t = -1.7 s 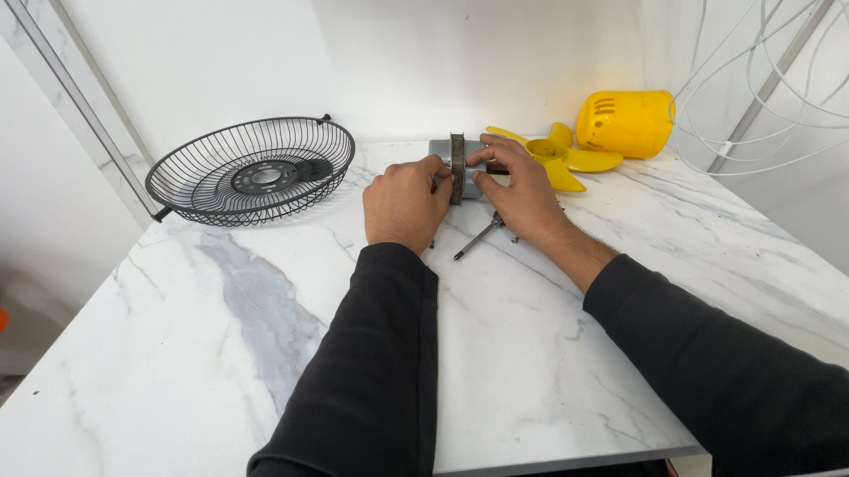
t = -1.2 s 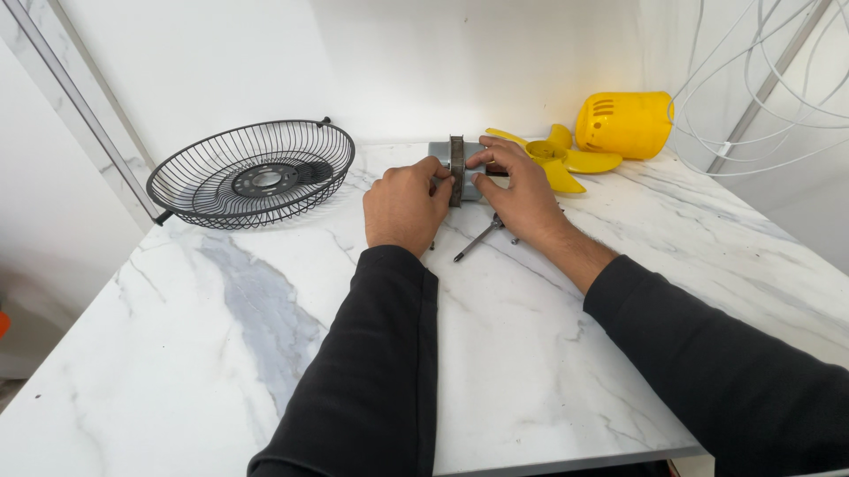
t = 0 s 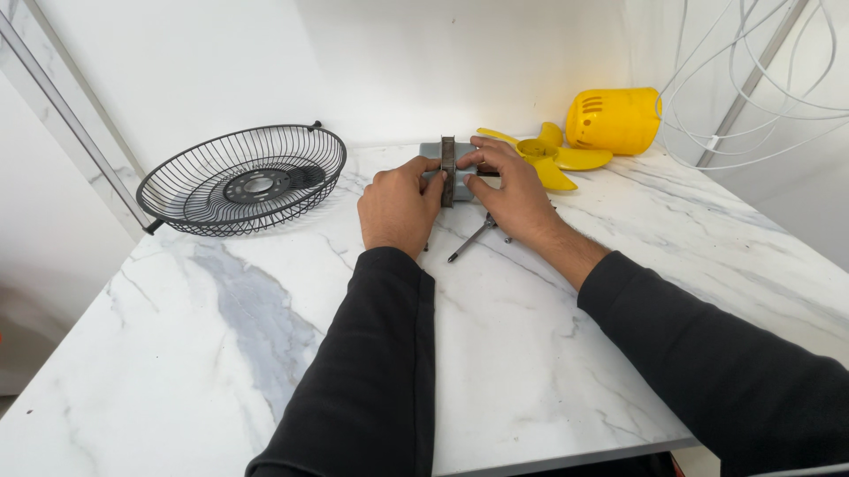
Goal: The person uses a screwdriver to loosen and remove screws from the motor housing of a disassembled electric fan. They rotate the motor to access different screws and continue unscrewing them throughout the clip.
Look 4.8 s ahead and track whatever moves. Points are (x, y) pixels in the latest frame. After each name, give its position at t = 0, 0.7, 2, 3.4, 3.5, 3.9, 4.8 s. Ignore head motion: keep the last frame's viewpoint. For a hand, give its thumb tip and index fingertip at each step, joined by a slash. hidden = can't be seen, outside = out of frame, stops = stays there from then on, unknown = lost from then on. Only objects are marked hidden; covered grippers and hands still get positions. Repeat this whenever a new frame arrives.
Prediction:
left hand: (441, 177)/(436, 169) (441, 175)/(433, 174) (438, 173)/(433, 171) (440, 169)/(432, 171) (437, 171)/(429, 168) (436, 170)/(432, 172) (464, 197)/(428, 132)
right hand: (467, 181)/(462, 166) (467, 181)/(461, 166) (466, 178)/(462, 164) (463, 176)/(459, 159) (464, 174)/(460, 160) (463, 175)/(458, 161) (520, 210)/(487, 206)

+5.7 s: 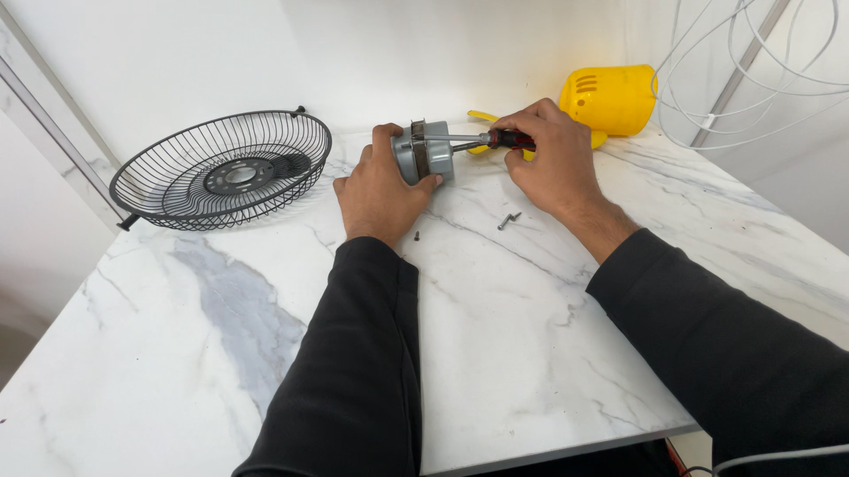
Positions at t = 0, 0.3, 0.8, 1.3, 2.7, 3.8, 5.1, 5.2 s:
screwdriver with red and black handle: (487, 138) (501, 140) (482, 143) (473, 131) (507, 135) stops
left hand: (437, 184)/(397, 134) (426, 184)/(397, 131) (418, 182)/(388, 138) (440, 174)/(389, 141) (409, 165)/(402, 149) (402, 159)/(403, 154) (407, 164)/(408, 161) (407, 163)/(408, 161)
right hand: (512, 156)/(496, 136) (524, 155)/(508, 141) (507, 159)/(492, 138) (514, 133)/(517, 117) (556, 108)/(551, 119) stops

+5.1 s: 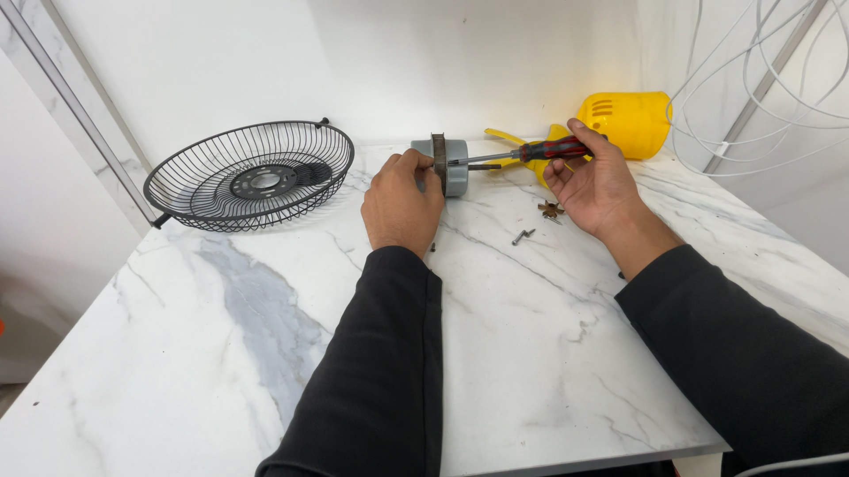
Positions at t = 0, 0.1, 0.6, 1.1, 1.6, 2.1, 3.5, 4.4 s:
right hand: (576, 119)/(572, 131) (575, 121)/(573, 131) (566, 132)/(589, 114) (566, 123)/(590, 105) (562, 130)/(584, 114) (561, 128)/(580, 120) (575, 137)/(583, 119) (577, 120)/(585, 115)

